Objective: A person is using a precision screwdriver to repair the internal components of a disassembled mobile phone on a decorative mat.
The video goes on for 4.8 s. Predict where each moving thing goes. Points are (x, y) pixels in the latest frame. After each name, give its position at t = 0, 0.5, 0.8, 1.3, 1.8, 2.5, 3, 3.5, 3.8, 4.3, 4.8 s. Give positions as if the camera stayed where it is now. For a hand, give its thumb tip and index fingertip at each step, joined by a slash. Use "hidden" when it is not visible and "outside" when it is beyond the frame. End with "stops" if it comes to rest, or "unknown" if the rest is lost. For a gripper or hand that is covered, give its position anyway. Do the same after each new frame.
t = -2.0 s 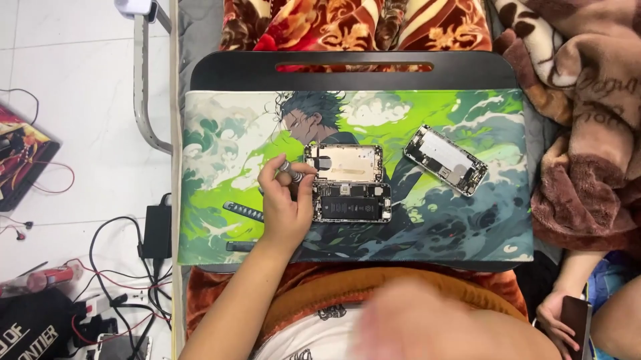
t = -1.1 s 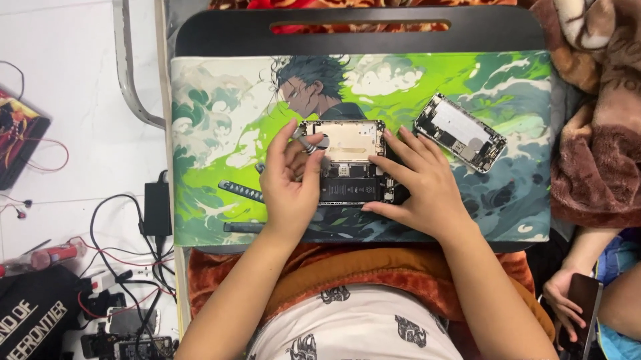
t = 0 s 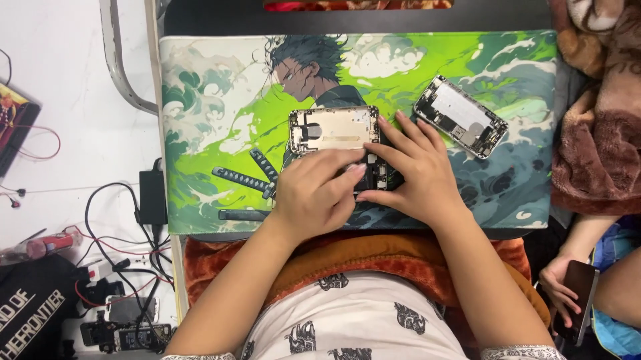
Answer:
silver precision screwdriver: (353, 168) (339, 154) (340, 157) (341, 163) (326, 147) (335, 152) (335, 153) (336, 153) (337, 153) (339, 154) (340, 149)
left hand: (354, 179)/(364, 168) (344, 177)/(362, 146) (341, 146)/(353, 121) (349, 167)/(329, 149) (334, 154)/(321, 126) (338, 160)/(339, 135) (343, 166)/(351, 138) (338, 159)/(342, 137) (348, 165)/(363, 148) (341, 162)/(346, 135) (341, 159)/(347, 131)
right hand: (353, 198)/(365, 145) (355, 197)/(367, 143) (354, 188)/(368, 127) (362, 162)/(364, 161) (373, 160)/(369, 145) (372, 161)/(367, 148) (372, 160)/(367, 147) (371, 161)/(366, 148) (364, 173)/(364, 149) (350, 195)/(361, 148) (349, 196)/(361, 148)

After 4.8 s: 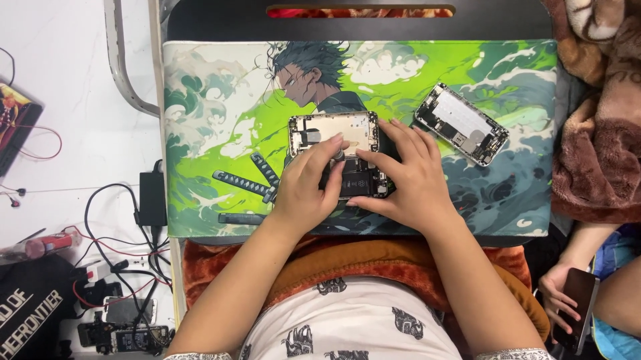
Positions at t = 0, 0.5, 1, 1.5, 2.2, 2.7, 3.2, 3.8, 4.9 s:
left hand: (339, 165)/(345, 138) (342, 162)/(344, 141) (336, 164)/(325, 136) (337, 162)/(327, 132) (337, 162)/(327, 132) (337, 162)/(325, 131) (339, 162)/(322, 131) (338, 161)/(321, 129) (346, 158)/(325, 125)
right hand: (347, 201)/(359, 154) (346, 203)/(357, 156) (355, 179)/(362, 154) (356, 178)/(360, 160) (356, 177)/(360, 159) (355, 178)/(359, 160) (356, 180)/(363, 160) (356, 181)/(362, 159) (375, 165)/(374, 167)

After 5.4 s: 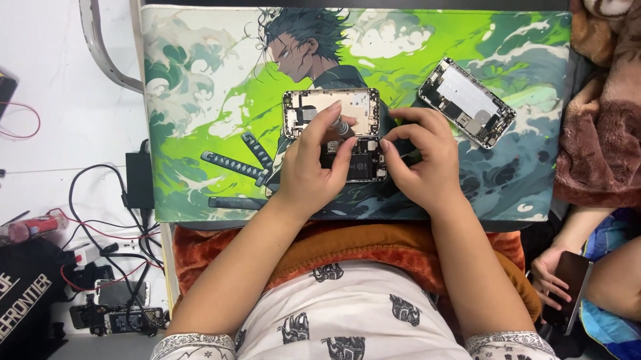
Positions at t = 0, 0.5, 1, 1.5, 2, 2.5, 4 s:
silver precision screwdriver: (342, 127) (344, 125) (349, 127) (351, 129) stops
left hand: (352, 139)/(337, 102) (352, 134)/(340, 99) (356, 132)/(352, 99) (357, 133)/(351, 101) (349, 145)/(369, 121) (355, 142)/(362, 115) (355, 138)/(358, 114)

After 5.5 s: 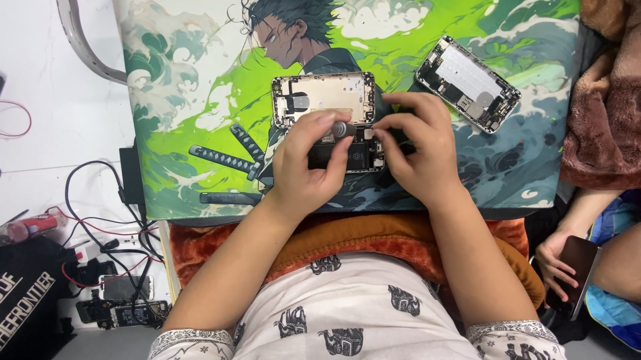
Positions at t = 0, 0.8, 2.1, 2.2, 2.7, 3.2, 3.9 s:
silver precision screwdriver: (340, 130) (341, 136) (360, 135) (352, 133) (358, 122) (361, 116) hidden
left hand: (351, 133)/(336, 112) (343, 156)/(378, 136) (366, 143)/(362, 116) (359, 139)/(345, 112) (367, 132)/(365, 95) (367, 132)/(363, 95) (375, 159)/(408, 147)
right hand: (379, 125)/(375, 126) (379, 130)/(385, 132) (370, 138)/(373, 139) (373, 135)/(374, 135) (391, 131)/(394, 134) (397, 122)/(395, 125) (386, 131)/(399, 133)

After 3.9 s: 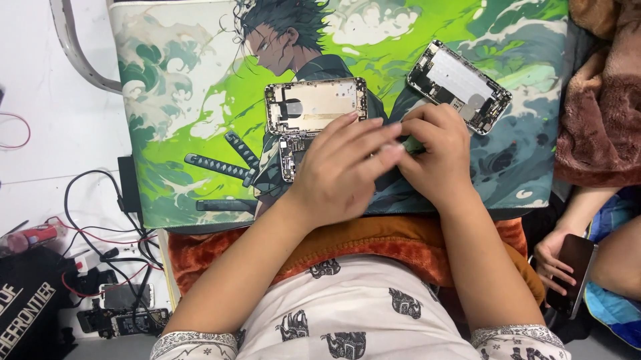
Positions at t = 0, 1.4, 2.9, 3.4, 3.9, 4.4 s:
left hand: (374, 161)/(406, 148) (374, 144)/(385, 121) (373, 144)/(381, 118) (372, 143)/(377, 115) stops
right hand: (385, 133)/(398, 135) (384, 129)/(390, 134) (383, 129)/(389, 132) (382, 130)/(388, 133) (383, 130)/(388, 132) (387, 128)/(387, 128)

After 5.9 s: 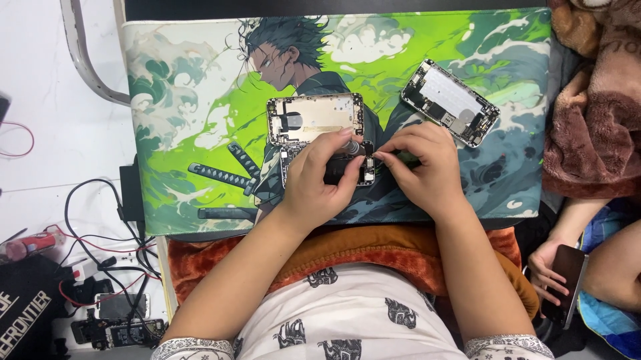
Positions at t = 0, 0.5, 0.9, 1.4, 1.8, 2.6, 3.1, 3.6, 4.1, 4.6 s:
silver precision screwdriver: (353, 148) (352, 148) (353, 147) (355, 149) (363, 156) (369, 176) (362, 168) (358, 157) (353, 147) (347, 153)
left hand: (360, 155)/(351, 128) (360, 155)/(353, 128) (360, 154)/(352, 127) (361, 157)/(356, 129) (370, 163)/(373, 136) (368, 192)/(404, 182) (368, 183)/(400, 167) (374, 168)/(387, 149) (358, 158)/(348, 127) (356, 160)/(336, 136)

